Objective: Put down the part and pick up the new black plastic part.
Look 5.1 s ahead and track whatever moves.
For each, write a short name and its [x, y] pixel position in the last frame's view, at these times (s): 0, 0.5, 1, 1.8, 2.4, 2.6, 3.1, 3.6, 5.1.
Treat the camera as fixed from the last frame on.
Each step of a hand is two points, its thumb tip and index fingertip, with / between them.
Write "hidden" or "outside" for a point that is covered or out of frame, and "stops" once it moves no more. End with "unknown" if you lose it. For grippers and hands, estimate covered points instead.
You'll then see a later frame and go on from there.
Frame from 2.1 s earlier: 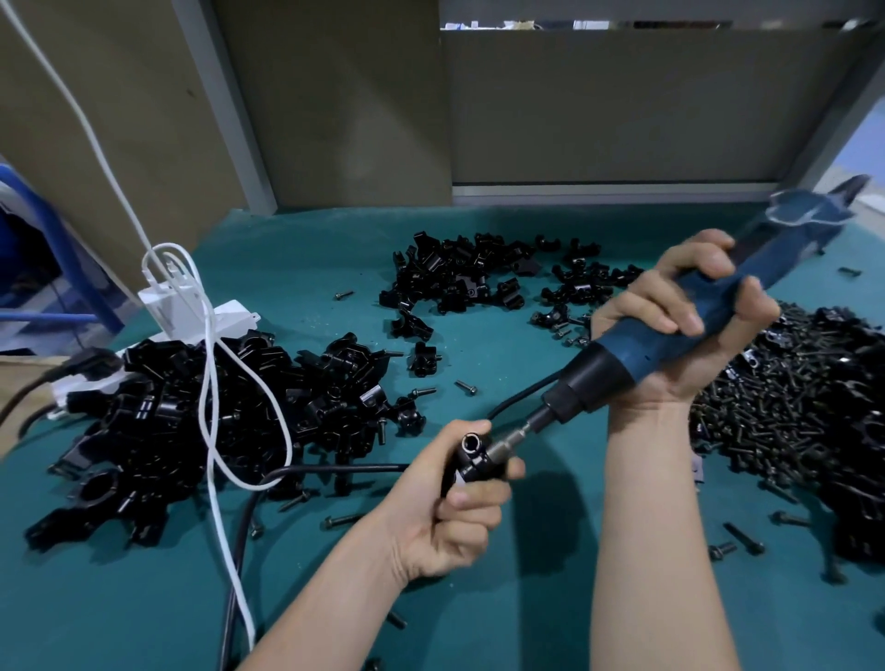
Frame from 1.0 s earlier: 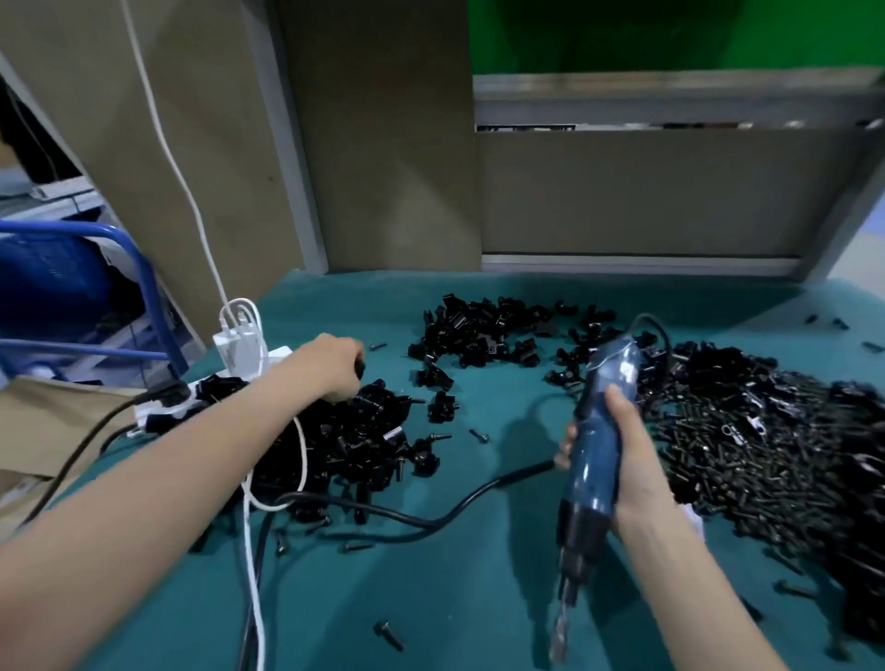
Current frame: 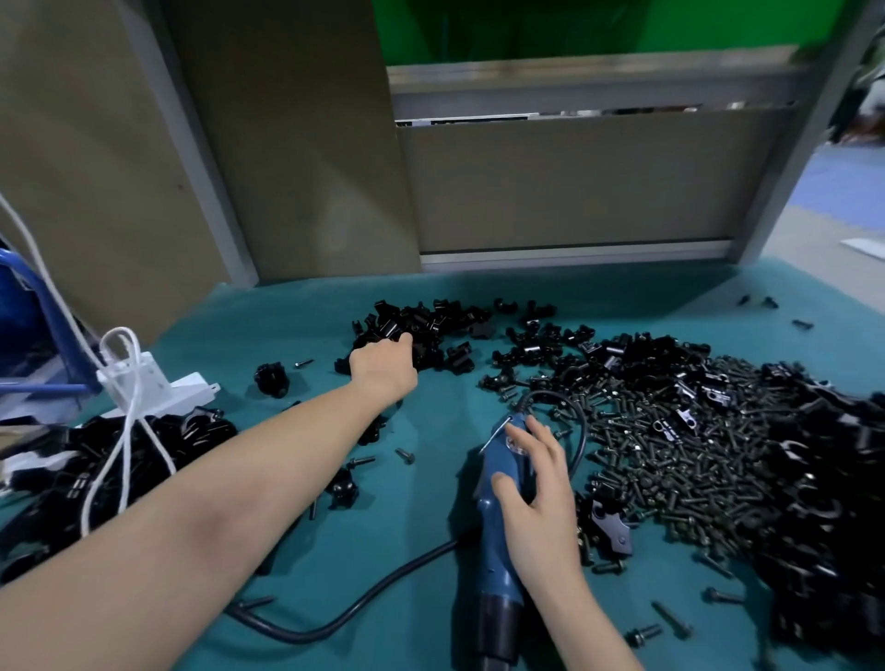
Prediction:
blue electric screwdriver: [502, 533] [503, 536] [487, 549] stops
black plastic clamp body: hidden hidden [388, 527] [370, 490] [375, 485] [374, 479] [362, 468] [361, 483] [373, 493]
black plastic part with stem: [385, 408] [392, 443] [405, 502] [407, 405] [389, 402] stops
curved black plastic clamp half: hidden hidden hidden hidden hidden [488, 380] [470, 347] [363, 471] [449, 404]
left hand: [401, 363]/[400, 346] [423, 356]/[434, 378] [424, 458]/[427, 487] [371, 493]/[382, 469] [365, 509]/[372, 444] [369, 500]/[375, 443] [355, 480]/[379, 453] [357, 480]/[379, 464] [372, 482]/[371, 503]
right hand: [497, 471]/[497, 427] [493, 464]/[497, 425] [427, 489]/[426, 477] [417, 380]/[419, 383] [418, 365]/[429, 368] [483, 395]/[498, 378] [468, 342]/[473, 361] [374, 466]/[362, 479] [446, 403]/[462, 400]

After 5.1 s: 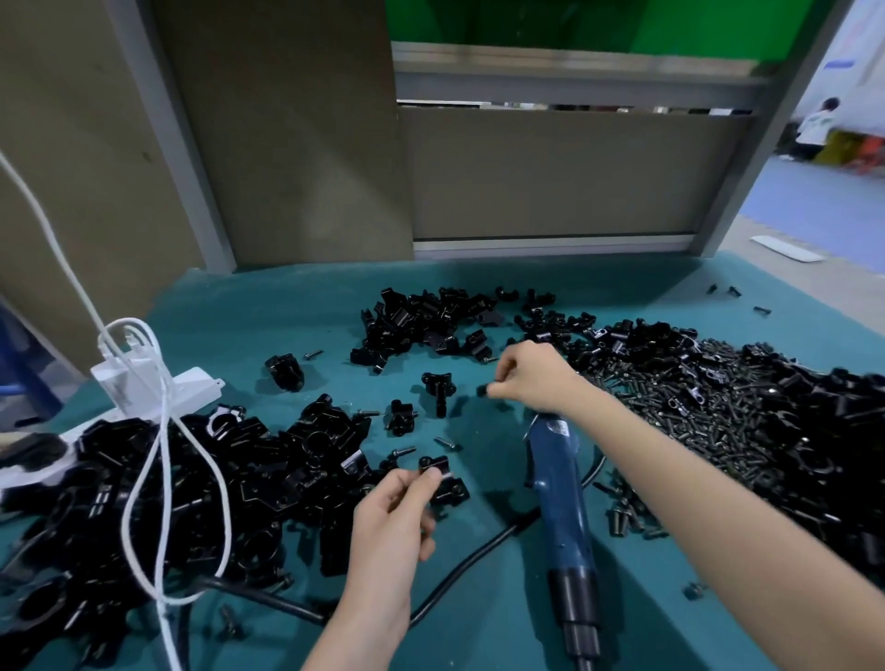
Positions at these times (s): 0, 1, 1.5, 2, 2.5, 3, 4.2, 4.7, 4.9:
blue electric screwdriver: [563, 516] [563, 516] [563, 516] [563, 516] [563, 516] [563, 516] [559, 513] [583, 370] [552, 425]
black plastic clamp body: [442, 481] [454, 463] [474, 477] [463, 468] [459, 475] [461, 479] [418, 493] [414, 490] [403, 479]
curved black plastic clamp half: [487, 390] [503, 396] [511, 399] stops
black plastic clamp cap: hidden [466, 409] [473, 462] [463, 455] [458, 466] [461, 470] [412, 489] [407, 486] [397, 476]
left hand: [435, 471]/[446, 491] [464, 467]/[449, 428] [480, 490]/[473, 436] [470, 470]/[468, 437] [452, 490]/[459, 463] [462, 492]/[459, 468] [445, 470]/[449, 472] [448, 472]/[439, 471] [430, 454]/[431, 463]
right hand: [482, 390]/[497, 386] [472, 407]/[455, 415] [482, 453]/[470, 473] [465, 438]/[464, 449] [463, 492]/[456, 458] [471, 493]/[462, 462] [521, 528]/[576, 508] [568, 330]/[565, 319] [520, 399]/[528, 403]

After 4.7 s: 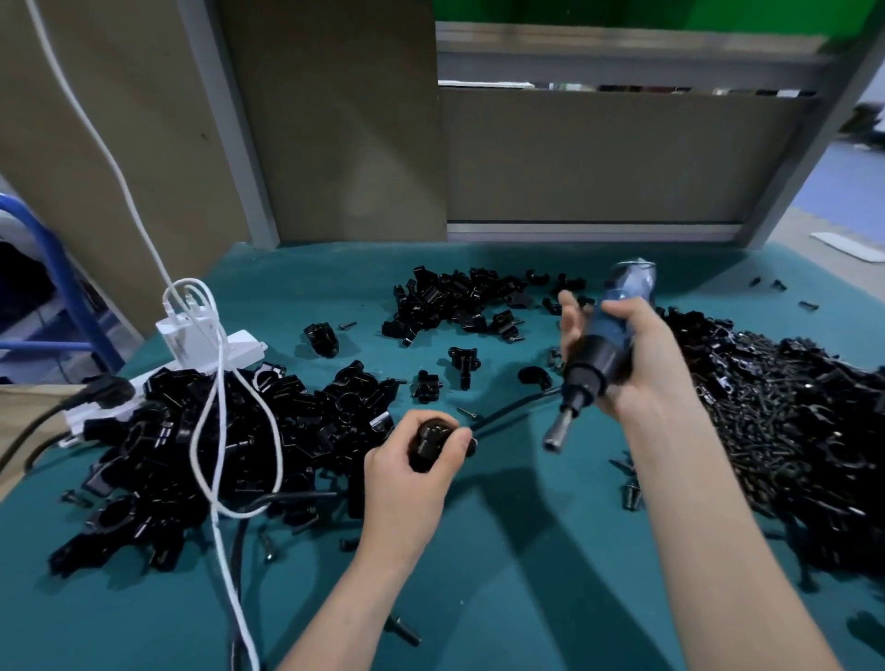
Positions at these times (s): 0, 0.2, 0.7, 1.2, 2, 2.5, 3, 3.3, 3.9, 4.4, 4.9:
blue electric screwdriver: [603, 343] [571, 398] [562, 465] [574, 450] stops
black plastic clamp body: [436, 444] [427, 435] [453, 447] [455, 453] [457, 457] [462, 464] [464, 472] [468, 467] [461, 460] stops
black plastic clamp cap: [430, 440] [421, 432] [448, 443] [450, 449] [452, 454] [458, 461] [460, 469] [463, 465] [457, 458] stops
small dark metal screw: [469, 414] [469, 414] [469, 414] [469, 389] [467, 430] [468, 438] [467, 449] [472, 444] stops
left hand: [468, 430]/[460, 430] [452, 415]/[453, 422] [480, 432]/[477, 439] [481, 444]/[474, 440] [490, 449]/[490, 439] [500, 466]/[497, 461] [506, 474]/[507, 462] [506, 468]/[503, 472] [497, 465]/[499, 458] stops
right hand: [592, 305]/[591, 297] [542, 374]/[550, 379] [533, 395]/[544, 353] [481, 390]/[469, 387] [465, 429]/[459, 420] [470, 438]/[472, 436] [464, 450]/[473, 451] [486, 427]/[482, 425] [641, 369]/[631, 367] [631, 366]/[634, 347] [656, 365]/[639, 356]

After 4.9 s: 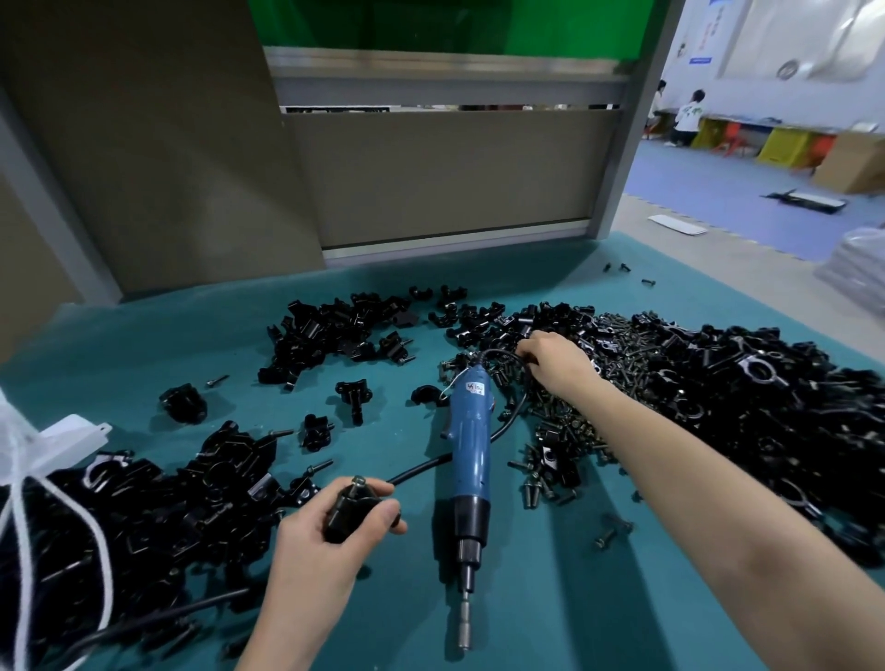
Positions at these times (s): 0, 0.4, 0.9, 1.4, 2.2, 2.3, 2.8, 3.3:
blue electric screwdriver: [472, 457] [472, 457] [472, 457] [472, 457] [472, 457] [470, 460] [474, 357] [494, 345]
small dark metal screw: [358, 484] [359, 484] [340, 476] [332, 473] [319, 475] [314, 473] [333, 477] [354, 491]
small dark metal screw: hidden [541, 334] [383, 485] [375, 488] [363, 488] [360, 486] [371, 490] hidden
left hand: [390, 505]/[393, 501] [391, 502]/[392, 502] [382, 489]/[384, 499] [364, 487]/[385, 508] [344, 489]/[378, 512] [345, 486]/[373, 512] [365, 488]/[375, 519] [381, 510]/[374, 546]
right hand: [538, 359]/[522, 354] [547, 333]/[540, 331] [391, 474]/[378, 478] [378, 485]/[363, 474] [443, 416]/[452, 411] [448, 434]/[492, 413] [461, 308]/[448, 299] [506, 288]/[500, 295]

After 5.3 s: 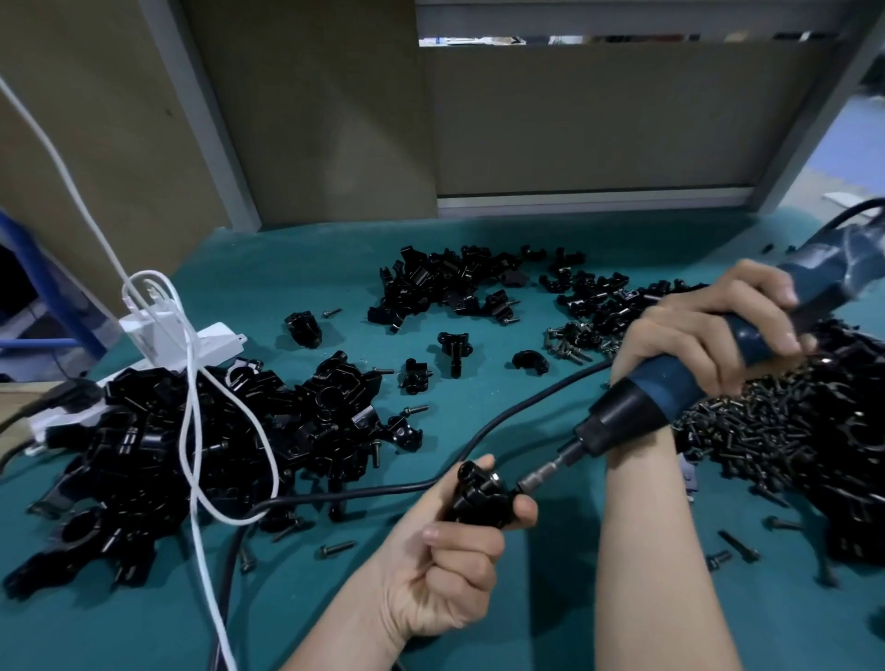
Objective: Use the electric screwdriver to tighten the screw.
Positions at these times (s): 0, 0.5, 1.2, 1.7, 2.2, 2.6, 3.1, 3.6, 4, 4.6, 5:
blue electric screwdriver: hidden hidden [628, 294] [608, 297] [599, 296] [597, 295] [588, 296] [580, 298] [574, 302] [649, 326] [660, 345]
black plastic clamp body: hidden hidden [433, 476] [432, 474] [428, 474] [430, 476] [428, 477] [428, 477] [429, 478] [426, 455] [424, 439]
black plastic clamp cap: hidden hidden [429, 480] [428, 479] [424, 478] [426, 480] [424, 482] [424, 482] [425, 483] [422, 457] [420, 439]

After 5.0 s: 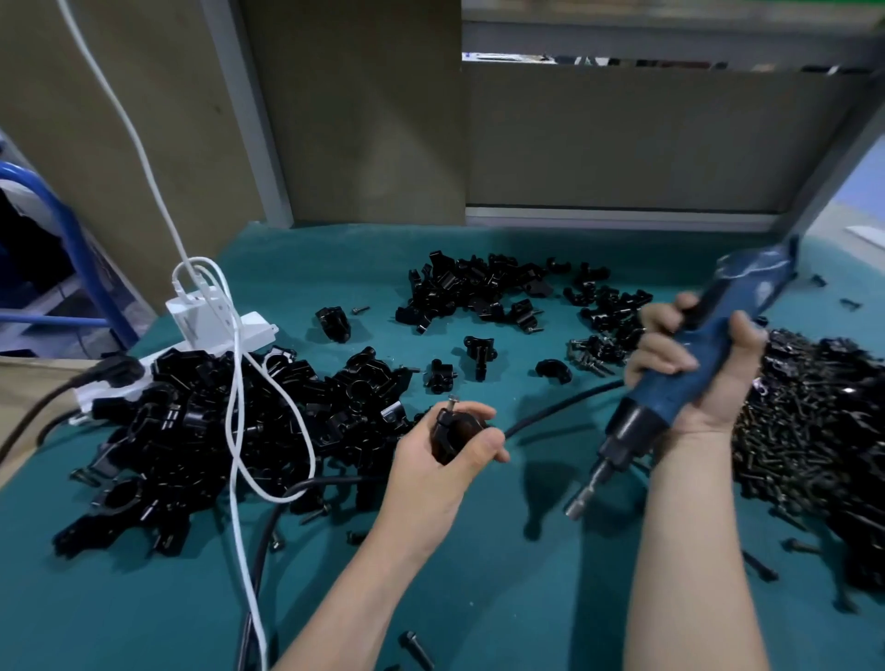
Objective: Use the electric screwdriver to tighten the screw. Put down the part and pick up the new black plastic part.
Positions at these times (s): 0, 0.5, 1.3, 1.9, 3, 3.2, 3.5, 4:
blue electric screwdriver: [691, 360] [557, 395] [551, 418] stops
black plastic clamp body: [456, 434] [465, 439] [494, 460] [702, 513] hidden hidden hidden hidden
black plastic clamp cap: [452, 434] [460, 438] [490, 460] [694, 514] hidden hidden hidden hidden
small black plastic part: hidden hidden hidden hidden [719, 313] [567, 287] [553, 268] [575, 259]
left hand: [501, 433]/[493, 420] [511, 436]/[485, 446] [526, 454]/[543, 411] [758, 567]/[737, 495] [490, 427]/[500, 399] [482, 416]/[493, 392] [483, 411]/[498, 388] [490, 414]/[504, 390]
right hand: [717, 310]/[673, 304] [549, 327]/[542, 351] [556, 398]/[553, 389] [726, 485]/[750, 514] [719, 317]/[709, 317] [562, 294]/[558, 289] [539, 293]/[555, 261] [566, 257]/[583, 247]

